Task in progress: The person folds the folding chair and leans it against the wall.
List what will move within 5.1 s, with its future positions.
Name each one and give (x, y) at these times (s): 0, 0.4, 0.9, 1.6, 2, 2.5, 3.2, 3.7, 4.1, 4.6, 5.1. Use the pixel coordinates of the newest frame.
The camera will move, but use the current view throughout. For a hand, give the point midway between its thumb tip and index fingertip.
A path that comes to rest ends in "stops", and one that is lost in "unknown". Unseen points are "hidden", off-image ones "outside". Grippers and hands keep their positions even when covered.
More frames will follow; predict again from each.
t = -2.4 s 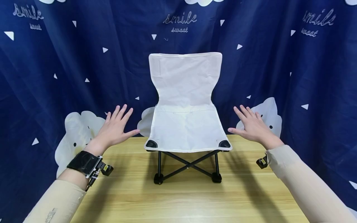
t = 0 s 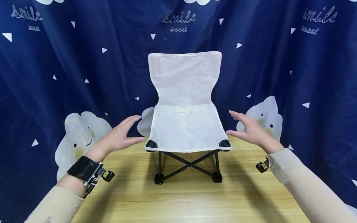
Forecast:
left hand: (140, 128) (142, 129) (145, 133) (147, 137) (148, 140) (148, 143) (149, 146) (149, 149) stops
right hand: (229, 122) (228, 124) (227, 126) (226, 131) (226, 133) (225, 136) (225, 142) (224, 146) (225, 148) stops

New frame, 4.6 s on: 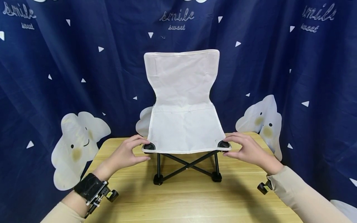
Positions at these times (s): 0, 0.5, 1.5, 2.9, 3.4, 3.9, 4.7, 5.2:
left hand: (148, 152) (148, 152) (148, 152) (150, 148) (151, 146) (152, 144) (153, 141) (155, 140)
right hand: (224, 149) (224, 150) (223, 150) (222, 147) (221, 145) (220, 143) (219, 141) (218, 139)

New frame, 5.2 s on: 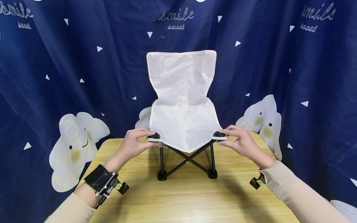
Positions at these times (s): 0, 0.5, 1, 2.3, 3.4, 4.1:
left hand: (154, 140) (155, 138) (157, 137) (158, 135) stops
right hand: (219, 139) (218, 137) (217, 136) (216, 134) stops

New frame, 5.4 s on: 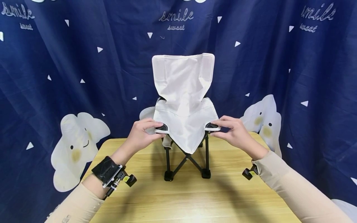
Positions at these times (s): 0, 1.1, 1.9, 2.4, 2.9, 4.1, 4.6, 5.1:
left hand: (163, 131) (165, 130) (167, 129) (169, 128) (172, 127) (179, 127) (182, 127) (183, 127)
right hand: (210, 130) (208, 128) (206, 127) (204, 127) (203, 126) (196, 125) stops

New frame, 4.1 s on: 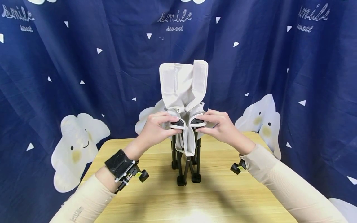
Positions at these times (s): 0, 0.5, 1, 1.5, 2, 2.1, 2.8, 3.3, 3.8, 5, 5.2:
left hand: (179, 126) (182, 126) (182, 126) (182, 126) (180, 127) (180, 127) (172, 127) (166, 127) (162, 130) (157, 140) (157, 142)
right hand: (195, 125) (195, 125) (194, 125) (195, 125) (195, 125) (195, 125) (202, 122) (209, 121) (212, 123) (218, 130) (219, 131)

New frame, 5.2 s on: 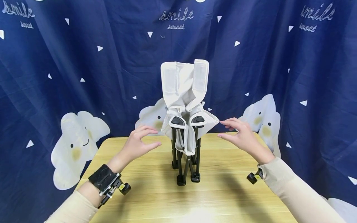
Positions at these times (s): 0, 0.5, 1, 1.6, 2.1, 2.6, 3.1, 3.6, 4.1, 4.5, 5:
left hand: (158, 140) (159, 144) (159, 148) (160, 153) (160, 158) (160, 162) (161, 162) (163, 166) (164, 169) (166, 171) (170, 172)
right hand: (219, 130) (220, 133) (219, 137) (218, 141) (217, 145) (214, 150) (213, 152) (211, 156) (209, 161) (207, 163) (205, 165)

